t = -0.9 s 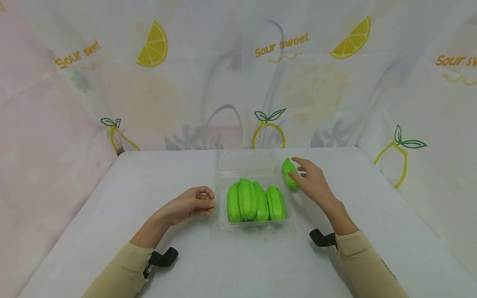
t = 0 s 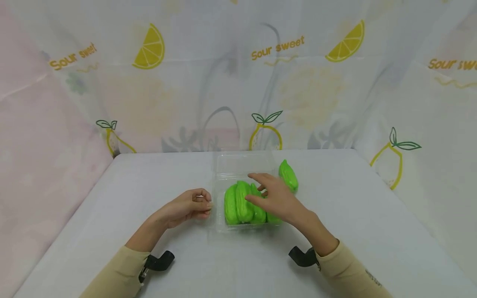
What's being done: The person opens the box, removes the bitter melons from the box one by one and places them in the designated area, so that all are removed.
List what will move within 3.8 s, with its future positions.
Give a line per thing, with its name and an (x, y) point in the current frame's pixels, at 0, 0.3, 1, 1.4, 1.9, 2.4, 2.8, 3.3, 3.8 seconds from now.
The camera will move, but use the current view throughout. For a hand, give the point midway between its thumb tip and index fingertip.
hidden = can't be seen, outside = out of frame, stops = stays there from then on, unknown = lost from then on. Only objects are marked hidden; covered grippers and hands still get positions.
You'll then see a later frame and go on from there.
green bitter melon: (243, 202) (243, 202) (243, 202) (243, 201) (245, 198) (251, 191) (259, 182) (269, 174) (282, 167)
right hand: (243, 187) (238, 194) (235, 205) (236, 205) (240, 202) (247, 194) (255, 186) (266, 177) (280, 170)

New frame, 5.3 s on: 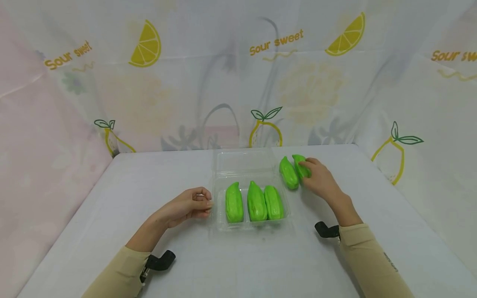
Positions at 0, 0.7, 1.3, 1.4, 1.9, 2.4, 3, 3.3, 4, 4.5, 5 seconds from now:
green bitter melon: (274, 203) (274, 203) (274, 203) (274, 203) (274, 203) (274, 203) (274, 203) (270, 202) (269, 201) (266, 196) (265, 193)
right hand: (301, 170) (298, 172) (299, 166) (297, 165) (287, 165) (271, 178) (261, 194) (259, 198) (260, 206) (262, 202) (263, 200)

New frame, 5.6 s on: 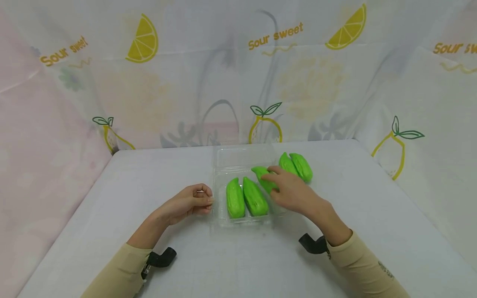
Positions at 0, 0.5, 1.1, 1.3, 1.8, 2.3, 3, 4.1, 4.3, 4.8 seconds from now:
green bitter melon: (267, 180) (275, 170) (291, 156) (298, 154) (310, 153) (314, 160) (311, 163) stops
right hand: (264, 185) (273, 174) (289, 161) (298, 158) (311, 156) (314, 162) (312, 165) (309, 158) (303, 157) (285, 160)

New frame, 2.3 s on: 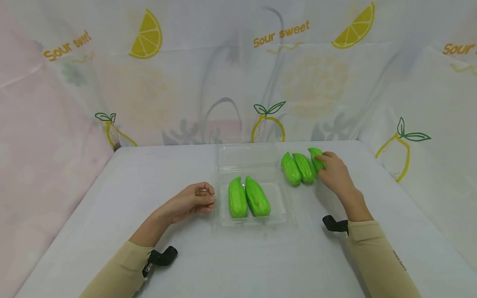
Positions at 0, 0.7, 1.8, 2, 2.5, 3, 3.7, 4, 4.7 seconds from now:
right hand: (317, 163) (315, 165) (312, 159) (306, 157) (288, 160) (267, 173) (248, 194) (246, 198) (250, 196)

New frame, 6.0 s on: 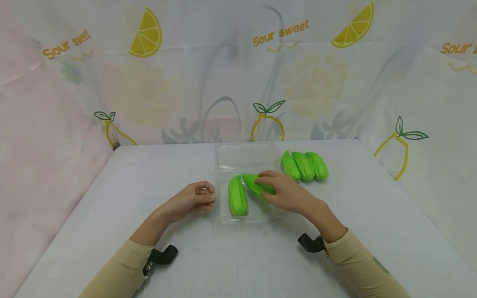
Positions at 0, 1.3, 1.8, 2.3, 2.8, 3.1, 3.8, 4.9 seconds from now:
green bitter melon: (259, 185) (275, 169) (288, 161) (300, 155) (313, 150) (322, 148) (333, 155) (330, 162)
right hand: (254, 189) (272, 172) (284, 163) (297, 156) (311, 152) (319, 150) (330, 154) (327, 160)

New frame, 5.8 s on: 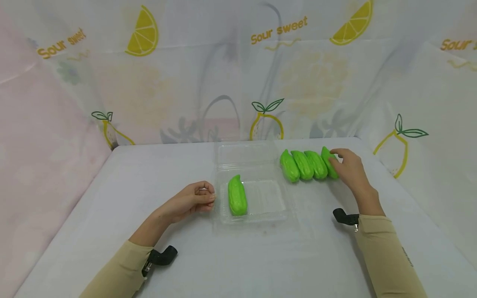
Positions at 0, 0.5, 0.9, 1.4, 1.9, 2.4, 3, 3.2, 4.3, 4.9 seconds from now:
green bitter melon: (237, 195) (237, 195) (237, 195) (237, 195) (237, 195) (237, 195) (237, 195) (235, 195) (243, 178) (256, 163)
right hand: (328, 154) (316, 151) (295, 156) (272, 166) (254, 179) (237, 190) (226, 199) (226, 201) (238, 190) (252, 175)

